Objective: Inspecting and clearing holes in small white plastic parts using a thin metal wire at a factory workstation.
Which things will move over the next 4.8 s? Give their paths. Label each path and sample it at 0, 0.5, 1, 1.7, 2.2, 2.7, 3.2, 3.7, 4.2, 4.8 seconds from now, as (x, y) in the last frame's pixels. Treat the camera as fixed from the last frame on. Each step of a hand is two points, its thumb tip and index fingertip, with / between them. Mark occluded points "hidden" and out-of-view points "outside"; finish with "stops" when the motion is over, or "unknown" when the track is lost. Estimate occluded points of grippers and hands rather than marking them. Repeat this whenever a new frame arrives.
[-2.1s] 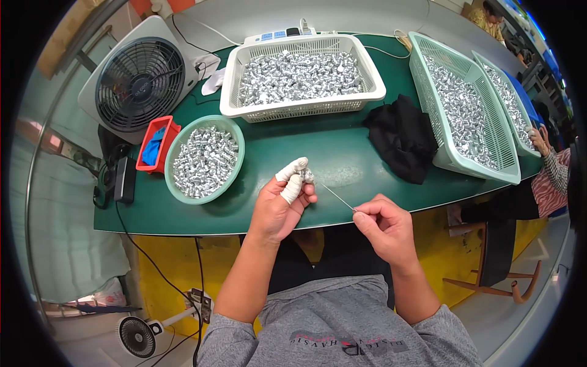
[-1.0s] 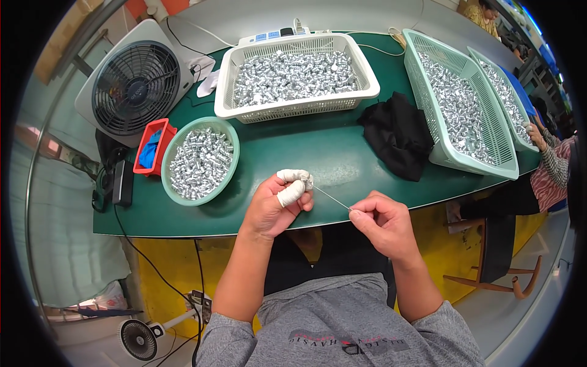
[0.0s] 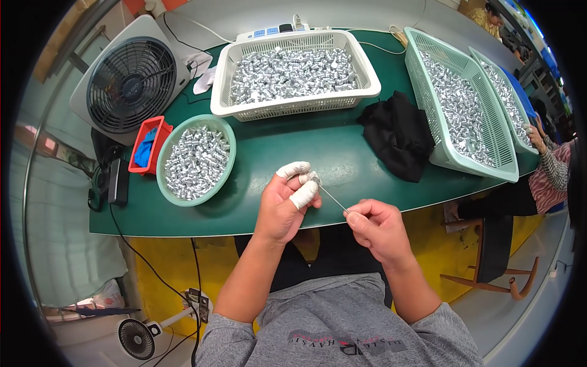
thin metal wire: (333, 198) (327, 201) (330, 200) (337, 196) (343, 200) (324, 200) (325, 199) (336, 200) (333, 201) (346, 191)
small silvery part: (315, 181) (298, 174) (302, 176) (319, 184) (299, 172) (289, 172) (301, 178) (312, 188) (308, 188) hidden
left hand: (308, 184)/(309, 171) (286, 173)/(298, 165) (291, 175)/(305, 171) (311, 185)/(318, 181) (290, 173)/(299, 165) (277, 170)/(291, 168) (289, 177)/(299, 171) (305, 187)/(307, 180) (303, 186)/(301, 182) (292, 175)/(287, 173)
right hand: (349, 221)/(348, 222) (347, 223)/(348, 223) (348, 220)/(348, 222) (354, 207)/(356, 207) (363, 220)/(362, 221) (344, 221)/(346, 223) (346, 220)/(349, 221) (360, 214)/(362, 212) (358, 212)/(360, 209) (363, 203)/(365, 201)

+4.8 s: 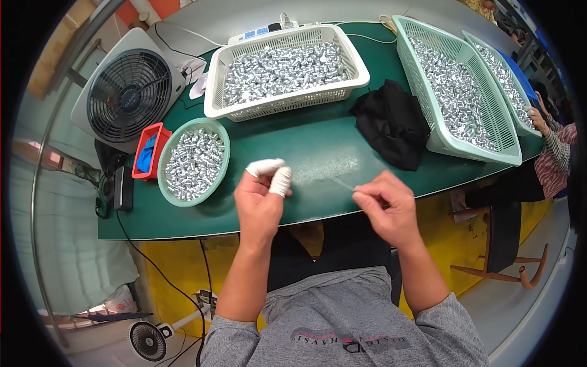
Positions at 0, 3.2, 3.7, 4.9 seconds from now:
thin metal wire: (342, 183) (344, 154) stops
small silvery part: hidden (277, 171) (267, 89) hidden
left hand: (287, 170)/(283, 169) (273, 180)/(275, 162) (272, 105)/(264, 83) (206, 165)/(205, 163)
right hand: (361, 195)/(362, 193) (367, 175)/(368, 173) stops

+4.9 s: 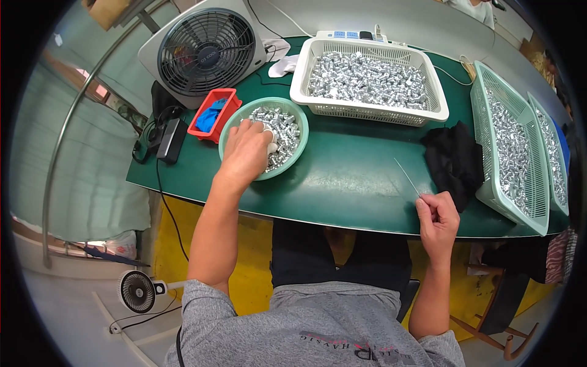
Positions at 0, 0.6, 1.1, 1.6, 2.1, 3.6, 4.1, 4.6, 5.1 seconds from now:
thin metal wire: (407, 177) (405, 195) (384, 200) (391, 206) stops
small silvery part: hidden (362, 171) (364, 176) (374, 189) (383, 189) (366, 182) (377, 192) (370, 184) (368, 181)
left hand: (270, 145)/(269, 142) (350, 165)/(363, 163) (352, 173)/(367, 166) (365, 186)/(373, 180) (376, 191)/(380, 187) (357, 177)/(370, 176) (366, 185)/(377, 188) (360, 181)/(370, 179) (358, 180)/(370, 179)
right hand: (422, 202)/(423, 201) (413, 214)/(415, 211) (398, 223)/(399, 222) (406, 226)/(407, 225) (403, 221)/(404, 222) (401, 230)/(401, 232) (400, 228)/(400, 230) (405, 227)/(406, 230) (405, 228)/(405, 230)

